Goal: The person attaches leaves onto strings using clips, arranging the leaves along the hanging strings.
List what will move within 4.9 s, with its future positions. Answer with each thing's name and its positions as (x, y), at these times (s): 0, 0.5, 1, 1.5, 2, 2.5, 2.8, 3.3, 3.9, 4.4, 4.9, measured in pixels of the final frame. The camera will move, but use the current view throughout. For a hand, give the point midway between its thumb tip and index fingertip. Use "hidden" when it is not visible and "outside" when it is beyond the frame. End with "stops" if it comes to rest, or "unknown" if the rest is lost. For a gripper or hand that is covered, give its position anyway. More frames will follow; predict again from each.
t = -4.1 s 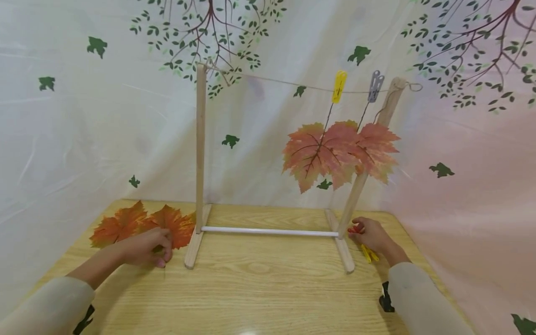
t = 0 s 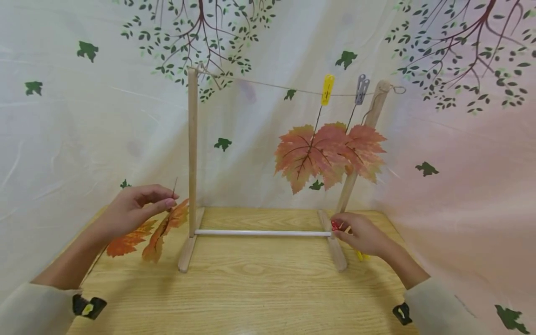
orange maple leaf: (166, 227) (183, 231) (207, 225) (227, 207) (242, 193) (253, 179) (258, 165) (265, 161) (268, 157) (271, 155) (274, 155)
red clothespin: (336, 224) (326, 224) (317, 213) (310, 197) (305, 179) (312, 164) (312, 149) (315, 121) (305, 79) (300, 73) (296, 79)
left hand: (175, 203) (192, 205) (217, 196) (235, 176) (252, 157) (266, 139) (269, 125) (275, 121) (281, 119) (286, 116) (288, 117)
right hand: (333, 227) (322, 227) (314, 215) (306, 200) (302, 180) (310, 160) (311, 148) (314, 117) (305, 72) (300, 64) (296, 69)

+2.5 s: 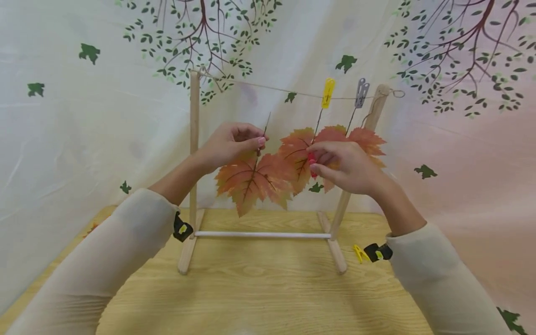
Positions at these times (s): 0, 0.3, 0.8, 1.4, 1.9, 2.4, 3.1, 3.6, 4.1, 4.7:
orange maple leaf: (254, 181) (259, 167) (266, 163) (269, 159) (272, 157) (274, 157) (273, 157) (273, 157) (275, 156) (278, 155)
red clothespin: (312, 166) (313, 151) (316, 124) (306, 82) (301, 76) (297, 82) (295, 84) (298, 77) (293, 86) (291, 89)
left hand: (267, 141) (270, 128) (276, 123) (282, 121) (286, 119) (289, 120) (284, 122) (286, 121) (288, 120) (289, 117)
right hand: (310, 162) (312, 150) (314, 120) (306, 75) (301, 68) (297, 73) (297, 73) (299, 68) (295, 76) (293, 79)

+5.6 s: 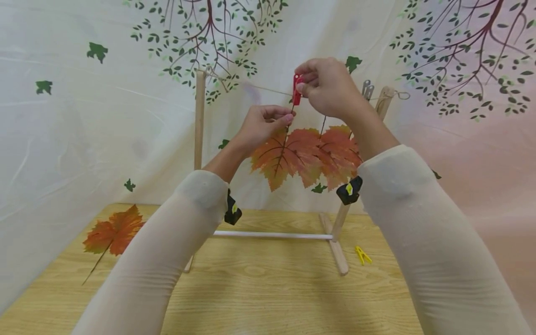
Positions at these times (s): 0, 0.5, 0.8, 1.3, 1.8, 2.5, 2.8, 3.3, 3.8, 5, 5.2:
orange maple leaf: (114, 230) (114, 230) (114, 230) (114, 230) (114, 230) (114, 230) (114, 230) (114, 230) (114, 230) (152, 224) (158, 222)
left hand: (293, 117) (292, 118) (287, 115) (271, 121) (237, 132) (184, 163) (165, 184) (143, 218) (120, 246) (151, 256) (155, 256)
right hand: (297, 79) (299, 78) (303, 73) (331, 74) (386, 98) (412, 157) (399, 185) (375, 225) (365, 252) (361, 256) (362, 260)

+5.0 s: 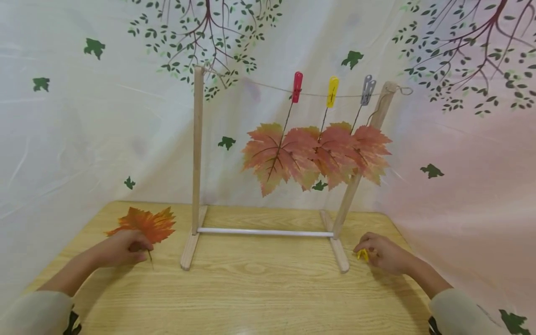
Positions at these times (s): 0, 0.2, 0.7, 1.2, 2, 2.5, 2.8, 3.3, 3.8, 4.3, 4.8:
orange maple leaf: (144, 225) (150, 223) (146, 224) (147, 224) (156, 227) (164, 236) (172, 241) (193, 231) (205, 205) (218, 177) (231, 163)
yellow clothespin: (363, 254) (364, 255) (363, 253) (361, 251) (347, 246) (331, 239) (321, 231) (305, 217) (294, 207) (287, 182) (284, 148)
left hand: (151, 254) (156, 253) (158, 251) (159, 241) (162, 217) (179, 215) (190, 213) (206, 197) (215, 169) (226, 138) (236, 120)
right hand: (361, 254) (363, 258) (357, 258) (356, 253) (342, 247) (326, 240) (317, 232) (303, 218) (294, 204) (288, 180) (284, 144)

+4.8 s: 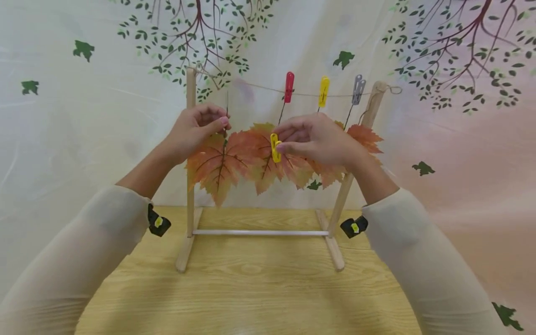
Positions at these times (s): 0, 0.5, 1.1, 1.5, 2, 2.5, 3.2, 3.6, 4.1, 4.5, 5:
orange maple leaf: (224, 164) (234, 158) (237, 156) stops
yellow clothespin: (276, 148) (262, 100) (248, 65) (243, 61) (244, 66) (246, 69) (247, 77) (249, 79) stops
left hand: (228, 121) (241, 113) (245, 112) (243, 111) (243, 110) (242, 111) (246, 107) stops
right hand: (276, 144) (261, 94) (247, 54) (243, 50) (244, 55) (245, 57) (246, 66) stops

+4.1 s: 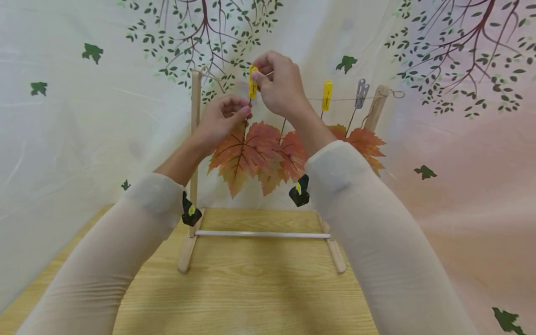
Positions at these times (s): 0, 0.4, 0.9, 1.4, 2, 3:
left hand: (251, 108) (250, 108) (250, 109) (248, 110) (243, 110) (207, 128)
right hand: (253, 71) (252, 70) (253, 71) (255, 67) (264, 64) (363, 88)

